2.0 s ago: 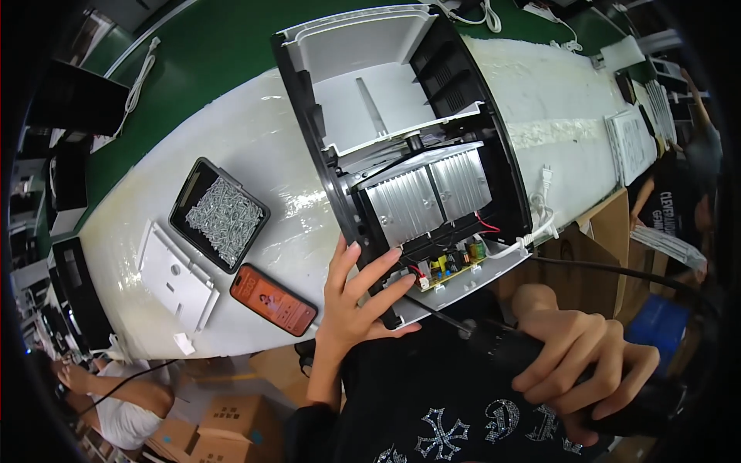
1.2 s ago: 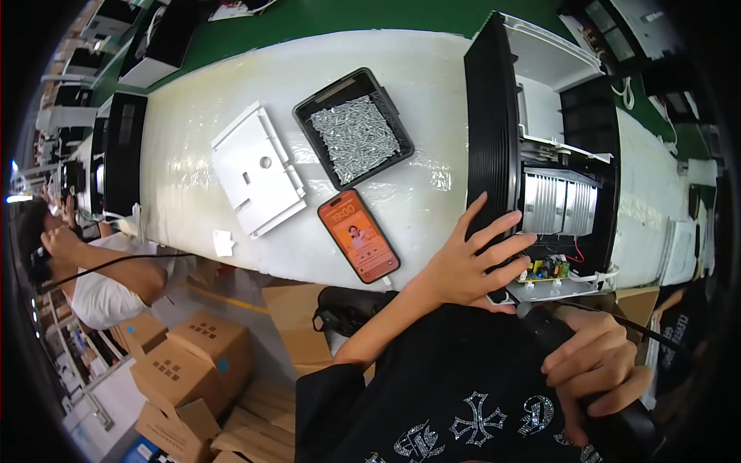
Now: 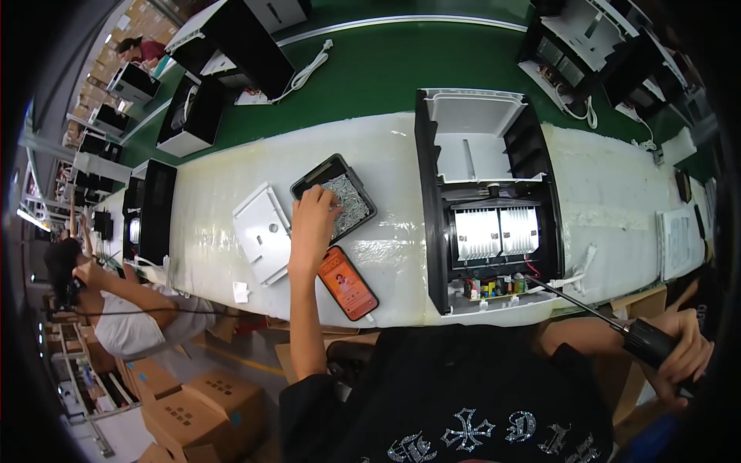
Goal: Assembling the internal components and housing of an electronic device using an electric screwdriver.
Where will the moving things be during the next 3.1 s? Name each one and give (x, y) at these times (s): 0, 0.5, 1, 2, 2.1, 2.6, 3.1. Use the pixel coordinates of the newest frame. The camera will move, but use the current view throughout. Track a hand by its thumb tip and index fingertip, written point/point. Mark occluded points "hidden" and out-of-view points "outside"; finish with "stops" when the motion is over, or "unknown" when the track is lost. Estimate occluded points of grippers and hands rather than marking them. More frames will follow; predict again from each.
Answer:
black electric screwdriver: (662, 350) (675, 337) (670, 338) (676, 153) (671, 143) (638, 133) (627, 145)
black and white device housing with cord: (486, 203) (486, 203) (486, 203) (484, 192) (486, 191) stops
left hand: (338, 209)/(335, 202) (413, 233)/(417, 235) (510, 279)/(508, 257) (485, 221)/(492, 181) (486, 222)/(495, 180) (487, 222)/(494, 180) (475, 219)/(487, 183)

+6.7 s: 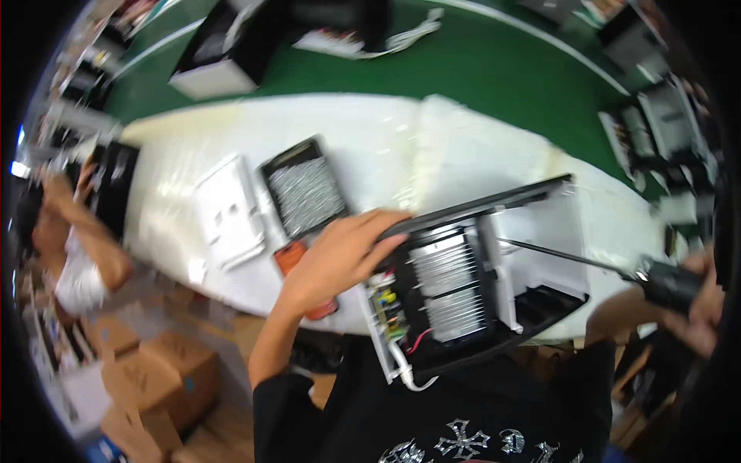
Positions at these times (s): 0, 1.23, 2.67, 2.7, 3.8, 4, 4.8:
black electric screwdriver: (683, 292) (626, 186) (604, 182) (607, 184) (646, 125) hidden (611, 388)
black and white device housing with cord: (475, 284) hidden (468, 285) (469, 285) (499, 209) (479, 201) (451, 224)

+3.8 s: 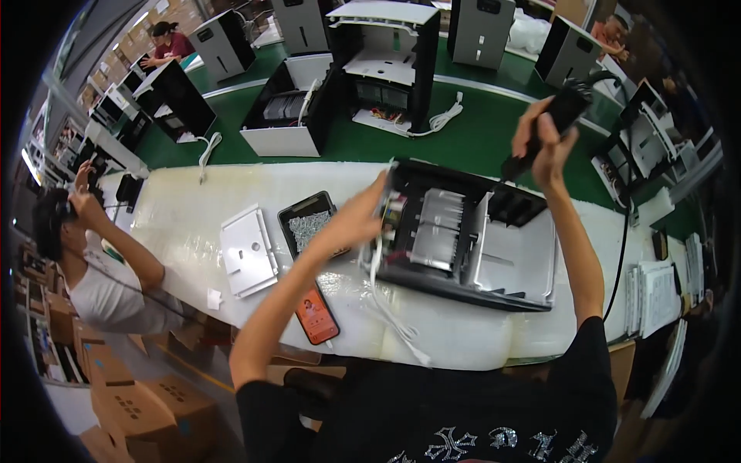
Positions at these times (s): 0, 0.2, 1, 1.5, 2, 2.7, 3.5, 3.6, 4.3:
black electric screwdriver: (550, 127) (638, 149) (600, 356) (587, 375) (576, 391) (541, 423) (469, 387) stops
black and white device housing with cord: (465, 235) (451, 234) (424, 244) stops
left hand: (378, 220)/(384, 169) (405, 164)/(427, 135) (296, 239)/(295, 234) (288, 241)/(286, 244) (349, 299)/(360, 303) (400, 373)/(398, 329) (403, 356)/(397, 337) stops
right hand: (546, 114)/(537, 115) (681, 155)/(651, 129) (644, 405)/(648, 371) (638, 403)/(648, 360) (603, 438)/(639, 399) outside/(585, 458) (450, 449)/(456, 401) (449, 450)/(455, 402) (447, 445)/(453, 398)

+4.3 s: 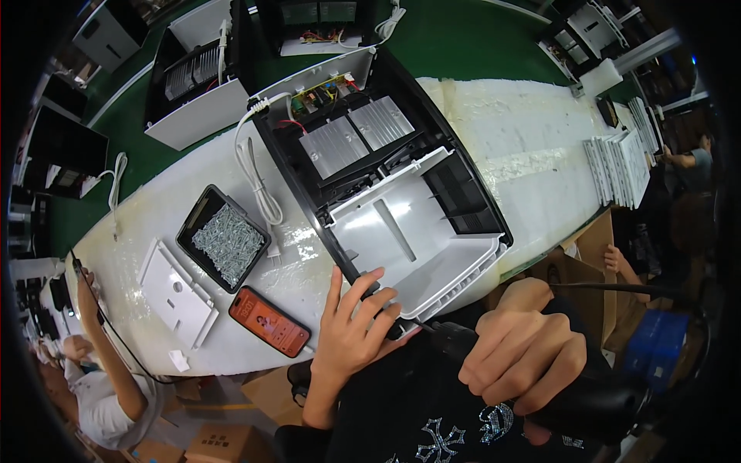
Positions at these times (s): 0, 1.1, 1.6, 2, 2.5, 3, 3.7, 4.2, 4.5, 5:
black electric screwdriver: (533, 373) (503, 396) (575, 311) (641, 268) (642, 272) (644, 276) (638, 318) (655, 317) (673, 280) (630, 275)
left hand: (406, 325)/(393, 307) (412, 322)/(401, 305) (401, 327)/(393, 306) (229, 240)/(223, 232) (212, 235)/(211, 235) (350, 343)/(347, 331) (409, 326)/(405, 310) (435, 294)/(440, 280) (423, 297)/(424, 287) (422, 296)/(417, 290)
right hand: (532, 446)/(520, 400) (517, 440)/(477, 412) (635, 366)/(628, 333) (676, 315)/(667, 299) unknown

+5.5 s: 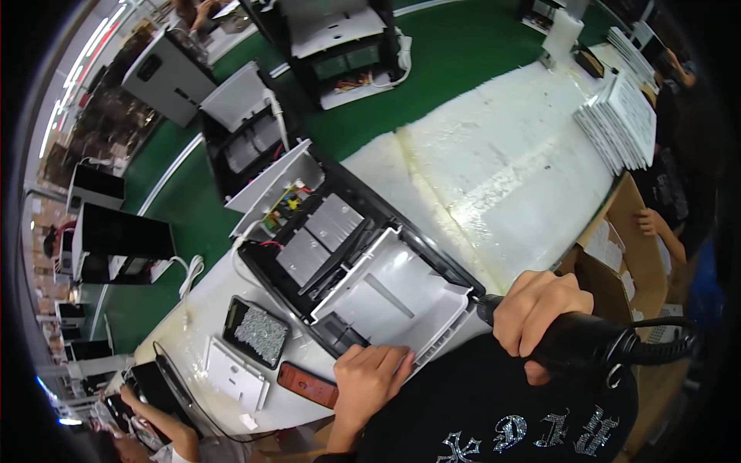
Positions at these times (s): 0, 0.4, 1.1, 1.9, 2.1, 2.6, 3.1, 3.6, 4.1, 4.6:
black electric screwdriver: (556, 332) (557, 335) (662, 282) (643, 249) (636, 239) (609, 232) (586, 224) (605, 215) (609, 202) (460, 162)
black and white device housing with cord: (353, 260) (356, 267) (360, 250) (146, 340) (108, 265) (157, 179) (149, 172) stops
black and white device housing with cord: (249, 133) (249, 133) (249, 133) (249, 133) (249, 133) (249, 133) (249, 133) (249, 133) (294, 112) (326, 237)
left hand: (407, 356)/(403, 356) (410, 373)/(401, 364) (452, 326)/(450, 298) (112, 341)/(117, 313) (71, 278)/(86, 257) (111, 161)/(121, 155) (243, 271)/(246, 257) (240, 184)/(228, 178) (263, 144)/(253, 142) (324, 325)/(304, 303)
right hand: (512, 378)/(524, 348) (527, 383)/(528, 357) (695, 338)/(699, 310) (691, 272)/(685, 251) (688, 255)/(680, 239) (670, 236)/(660, 218) (656, 221)/(643, 196) (669, 203)/(654, 191) (661, 184)/(648, 175) (438, 135)/(438, 138)

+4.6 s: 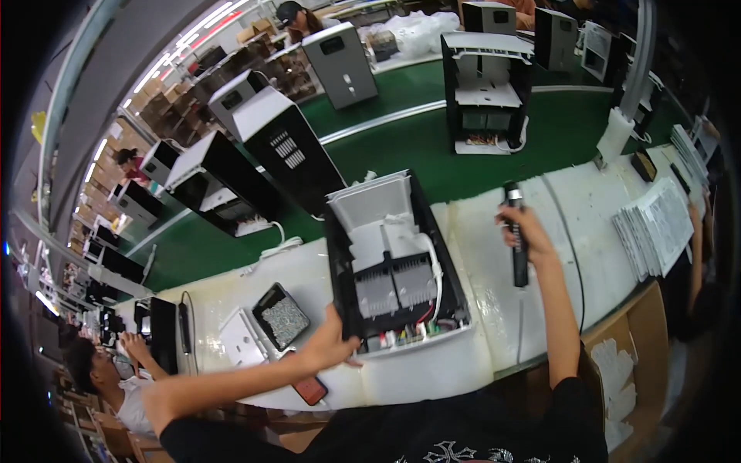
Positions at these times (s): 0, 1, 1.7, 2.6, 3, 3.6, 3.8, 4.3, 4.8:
black electric screwdriver: (518, 235) (482, 257) stops
black and white device housing with cord: (391, 266) (366, 289) (385, 294) (392, 298) stops
white plastic panel with hole: (243, 339) (243, 339) (243, 339) (243, 339) (242, 343) (302, 260) (338, 250) (344, 276) (364, 290)
left hand: (365, 330)/(355, 308) (411, 359)/(403, 353) (448, 364)/(434, 366) (337, 334)/(333, 314) (255, 341)/(226, 335) (325, 315)/(309, 284) (309, 305)/(300, 278) (346, 305)/(329, 264) (347, 303)/(332, 267)
right hand: (506, 208)/(505, 211) (414, 344)/(402, 309) (472, 361)/(471, 359) (517, 356)/(518, 344) (480, 348)/(476, 341) (348, 322)/(344, 278) (399, 264)/(387, 244) (410, 274)/(380, 262) (412, 289)/(391, 279)

